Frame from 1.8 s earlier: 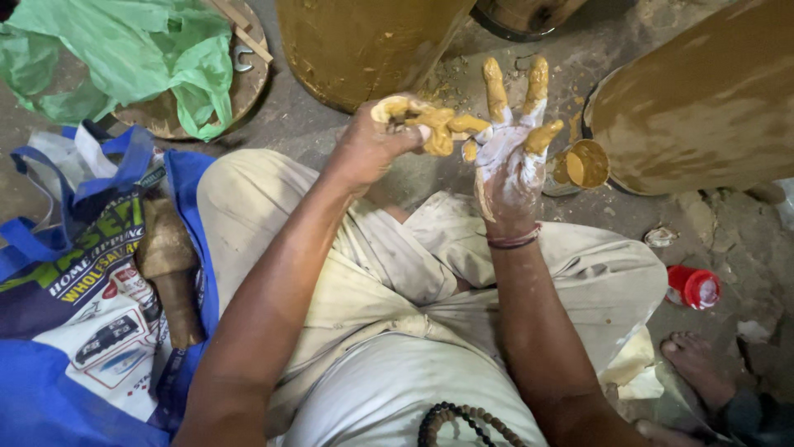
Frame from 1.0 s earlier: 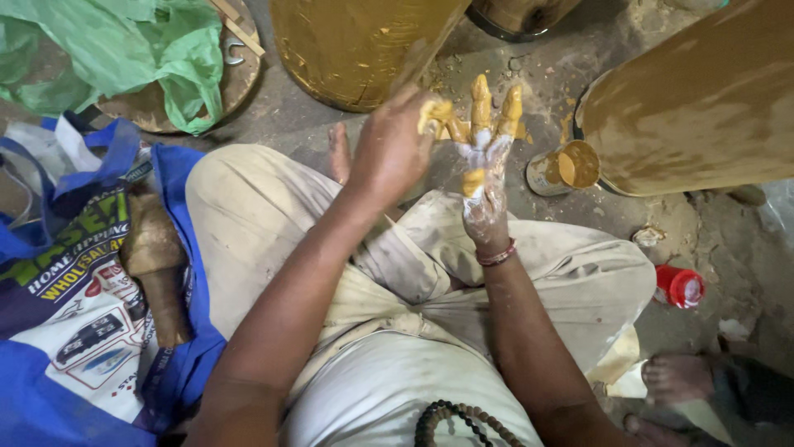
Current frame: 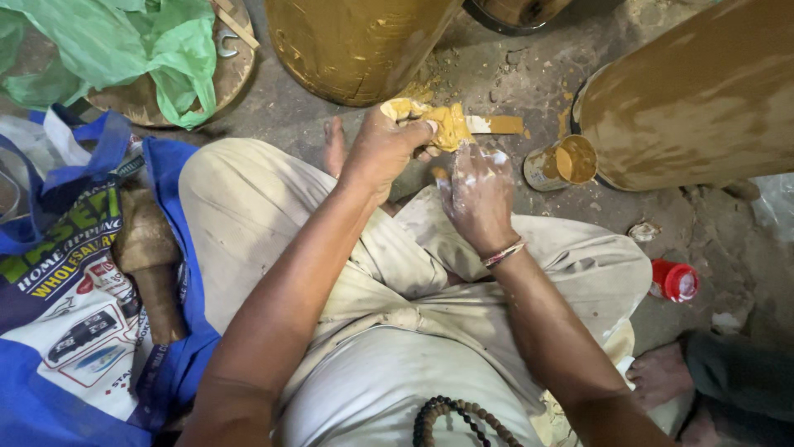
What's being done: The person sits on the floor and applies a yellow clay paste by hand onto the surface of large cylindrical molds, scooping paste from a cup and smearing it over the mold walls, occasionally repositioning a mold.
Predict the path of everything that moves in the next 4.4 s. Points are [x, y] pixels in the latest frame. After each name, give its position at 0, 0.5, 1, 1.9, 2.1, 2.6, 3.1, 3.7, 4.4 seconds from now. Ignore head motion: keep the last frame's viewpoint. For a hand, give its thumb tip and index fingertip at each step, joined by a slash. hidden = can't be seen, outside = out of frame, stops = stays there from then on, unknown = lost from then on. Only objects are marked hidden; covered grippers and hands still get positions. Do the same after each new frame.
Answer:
small rag soaked in yellow paste: [449, 127] [447, 136] [464, 145] [465, 145] [457, 133] [464, 181] [450, 171] [461, 179] [474, 129]
left hand: [433, 127]/[437, 117] [438, 133]/[438, 127] [449, 137]/[452, 122] [458, 142]/[455, 123] [451, 140]/[455, 118] [451, 178]/[468, 154] [445, 175]/[457, 152] [452, 178]/[463, 161] [432, 169]/[430, 132]
right hand: [440, 180]/[460, 146] [463, 175]/[462, 147] [460, 197]/[454, 167] [565, 204]/[530, 110] [579, 187]/[514, 116] [558, 185]/[495, 130] [586, 169]/[529, 118] [549, 158]/[520, 122] [476, 137]/[481, 119]

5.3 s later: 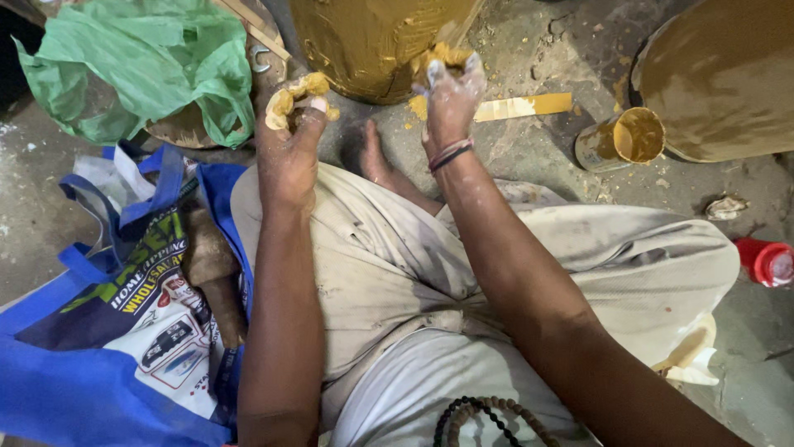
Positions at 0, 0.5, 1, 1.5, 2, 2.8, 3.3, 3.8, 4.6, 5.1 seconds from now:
small rag soaked in yellow paste: [437, 61] [465, 70] [441, 25] [422, 42] outside outside [437, 26] [441, 37] outside [595, 43]
left hand: [318, 105]/[309, 80] [317, 105]/[308, 81] [315, 104]/[308, 82] [313, 105]/[306, 83] [318, 103]/[309, 80] [320, 100]/[315, 77] [313, 109]/[304, 82] [307, 108]/[303, 86] [312, 116]/[306, 98] [315, 124]/[310, 101]
right hand: [437, 64]/[457, 47] [463, 73]/[476, 60] [461, 40]/[491, 17] [424, 58]/[458, 27] [459, 6]/outside outside [447, 58]/[440, 29] [438, 47]/[464, 23] [466, 7]/outside [609, 64]/[615, 60]

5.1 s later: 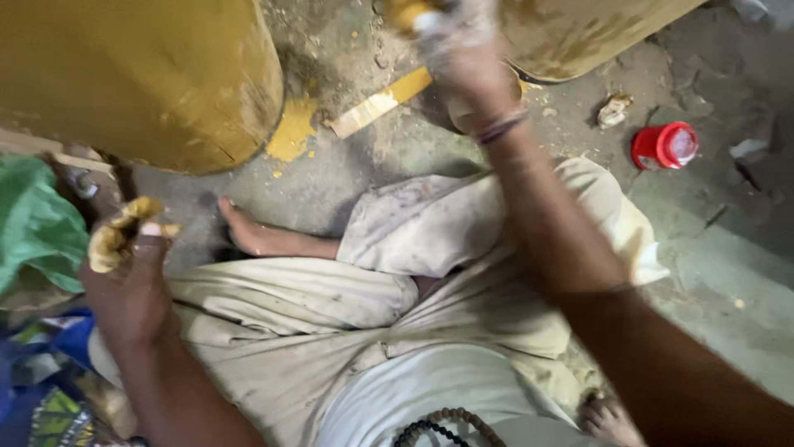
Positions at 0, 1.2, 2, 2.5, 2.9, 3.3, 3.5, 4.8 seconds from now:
small rag soaked in yellow paste: [407, 15] [492, 87] [490, 62] [265, 30] outside outside outside [267, 30]
left hand: [157, 233]/[141, 211] [168, 233]/[150, 212] [178, 228]/[164, 206] [178, 226]/[164, 205] [185, 226]/[171, 203] [184, 229]/[175, 208] [184, 228]/[173, 208] [189, 224]/[176, 199]
right hand: [431, 31]/[434, 24] [502, 86]/[495, 77] [507, 51]/[506, 50] [270, 43]/[294, 3] [275, 12]/outside [271, 8]/outside outside [272, 59]/[297, 26]

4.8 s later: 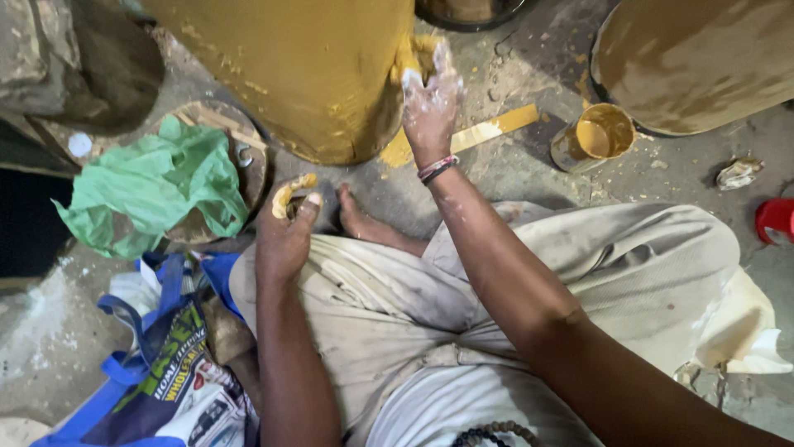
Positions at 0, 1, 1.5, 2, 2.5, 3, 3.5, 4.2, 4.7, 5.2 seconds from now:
small rag soaked in yellow paste: [411, 58] [380, 101] [375, 118] [369, 130] [393, 129] [408, 145] [378, 163] [395, 160] [409, 159] [394, 147]
right hand: [408, 82]/[435, 58] [388, 114]/[407, 92] [382, 135]/[387, 109] [374, 138]/[379, 122] [406, 125]/[407, 117] [419, 145]/[428, 127] [387, 158]/[401, 140] [405, 155]/[409, 142] [415, 154]/[430, 129] [394, 145]/[411, 125]

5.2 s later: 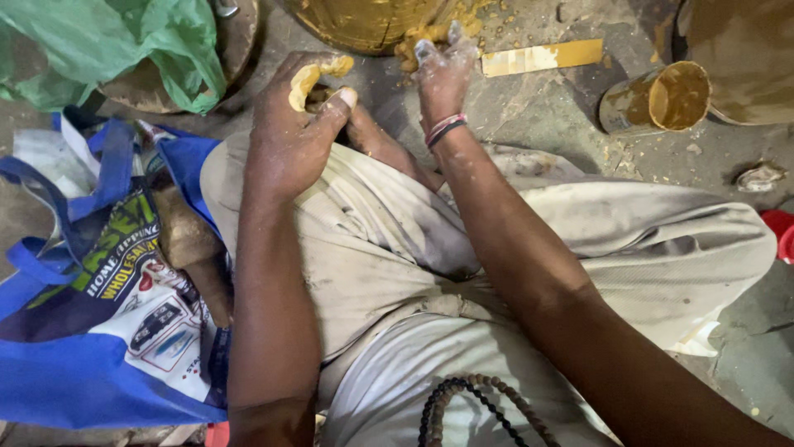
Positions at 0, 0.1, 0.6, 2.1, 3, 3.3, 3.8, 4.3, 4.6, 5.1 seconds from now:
small rag soaked in yellow paste: [418, 46] [418, 43] [431, 57] [428, 35] [410, 34] outside outside [383, 58] [386, 38] [451, 48]
left hand: [345, 100]/[341, 64] [345, 100]/[342, 64] [347, 100]/[341, 63] [337, 93]/[334, 61] [337, 92]/[337, 64] [341, 91]/[336, 60] [336, 91]/[331, 62] [306, 66]/[298, 34] [300, 63]/[291, 34] [269, 57]/[258, 30]
right hand: [420, 43]/[446, 22] [425, 40]/[444, 21] [448, 46]/[460, 28] [429, 30]/[456, 8] [414, 30]/[422, 16] outside outside [386, 59]/[405, 38] [401, 42]/[399, 32] [459, 56]/[458, 43]

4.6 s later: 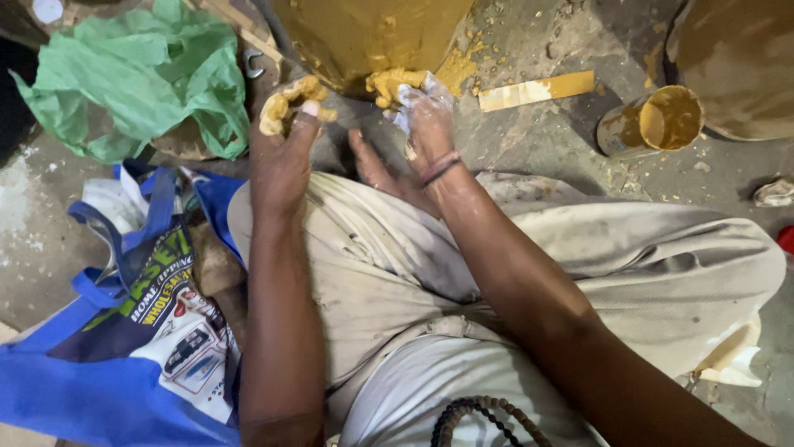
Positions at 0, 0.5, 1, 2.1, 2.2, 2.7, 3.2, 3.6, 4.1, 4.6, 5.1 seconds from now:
small rag soaked in yellow paste: [390, 86] [451, 89] [422, 101] [418, 76] [405, 75] [448, 61] [449, 60] [407, 71] [411, 69] [403, 67] [450, 74]
left hand: [312, 112]/[305, 89] [285, 109]/[278, 89] [282, 109]/[276, 84] [289, 109]/[283, 90] [290, 110]/[282, 89] [298, 112]/[291, 87] [297, 112]/[290, 87] [293, 111]/[283, 91] [299, 112]/[290, 89] stops
right hand: [403, 88]/[402, 79] [459, 96]/[457, 84] [430, 102]/[429, 91] [418, 81]/[439, 62] [406, 85]/[427, 67] [453, 60]/[452, 56] [464, 58]/[466, 54] [410, 73]/[413, 63] [423, 62]/[424, 60] [410, 67]/[423, 53] [464, 78]/[475, 58]

